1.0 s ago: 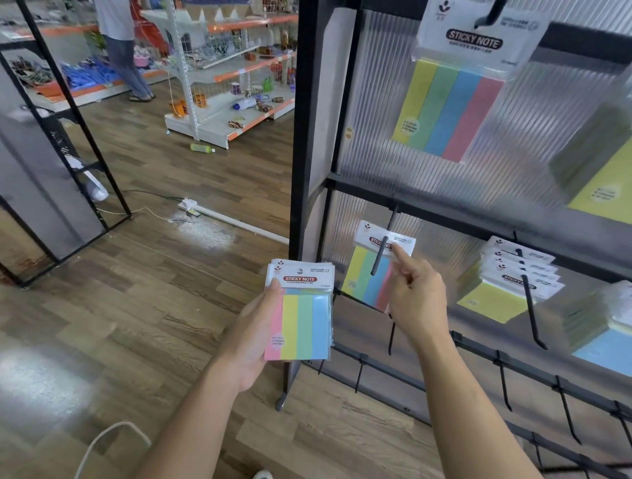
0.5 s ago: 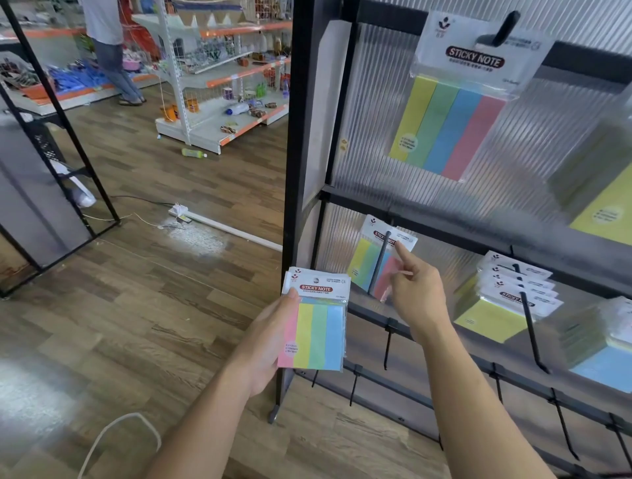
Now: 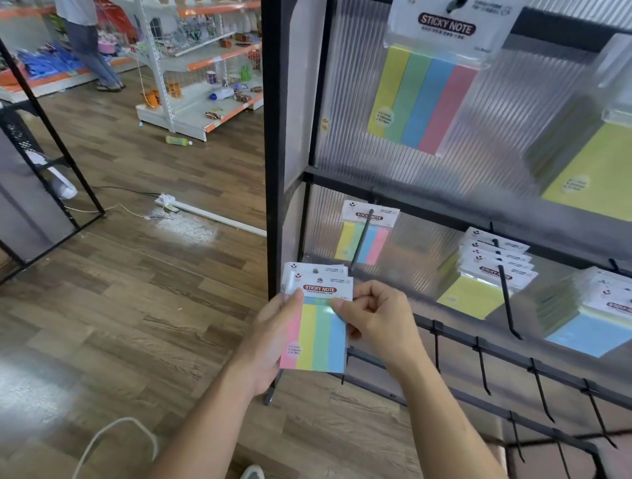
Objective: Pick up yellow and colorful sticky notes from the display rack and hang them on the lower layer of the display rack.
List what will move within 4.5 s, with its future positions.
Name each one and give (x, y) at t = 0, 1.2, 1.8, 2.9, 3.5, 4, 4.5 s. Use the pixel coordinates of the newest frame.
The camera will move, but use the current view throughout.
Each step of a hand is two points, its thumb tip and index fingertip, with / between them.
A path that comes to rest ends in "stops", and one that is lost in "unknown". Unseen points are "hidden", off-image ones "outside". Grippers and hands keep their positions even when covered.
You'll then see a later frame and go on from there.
pink-yellow-green-blue sticky note pack: (318, 323) (343, 302) (362, 244) (370, 215) stops
pink-blue-green-yellow sticky note pack: hidden (296, 320) (289, 291) (320, 330) (337, 307) (356, 254) (363, 236)
green-pink-yellow-blue sticky note pack: hidden hidden hidden (281, 297) (273, 309) (282, 296) (311, 303)
left hand: (301, 291)/(316, 295) (277, 295)/(301, 304) (270, 271)/(293, 278) (281, 304)/(309, 309) (252, 297)/(274, 294) (259, 279)/(280, 275) (291, 285)/(312, 283)
right hand: (334, 299)/(345, 307) (376, 279)/(364, 263) (388, 238)/(380, 221) (332, 312)/(333, 305) (355, 287)/(356, 262) (379, 248)/(379, 224) (359, 274)/(356, 271)

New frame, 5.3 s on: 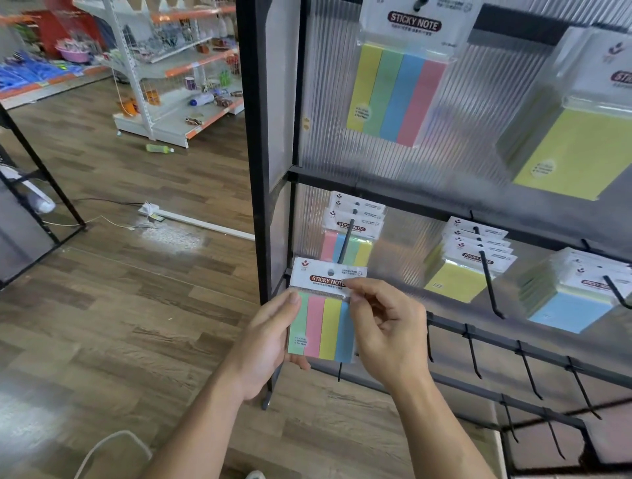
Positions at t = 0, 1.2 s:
green-pink-yellow-blue sticky note pack: (325, 310) (342, 255)
left hand: (306, 294)/(325, 294) (327, 229)/(331, 255)
right hand: (358, 293)/(340, 284) (369, 248)/(363, 245)

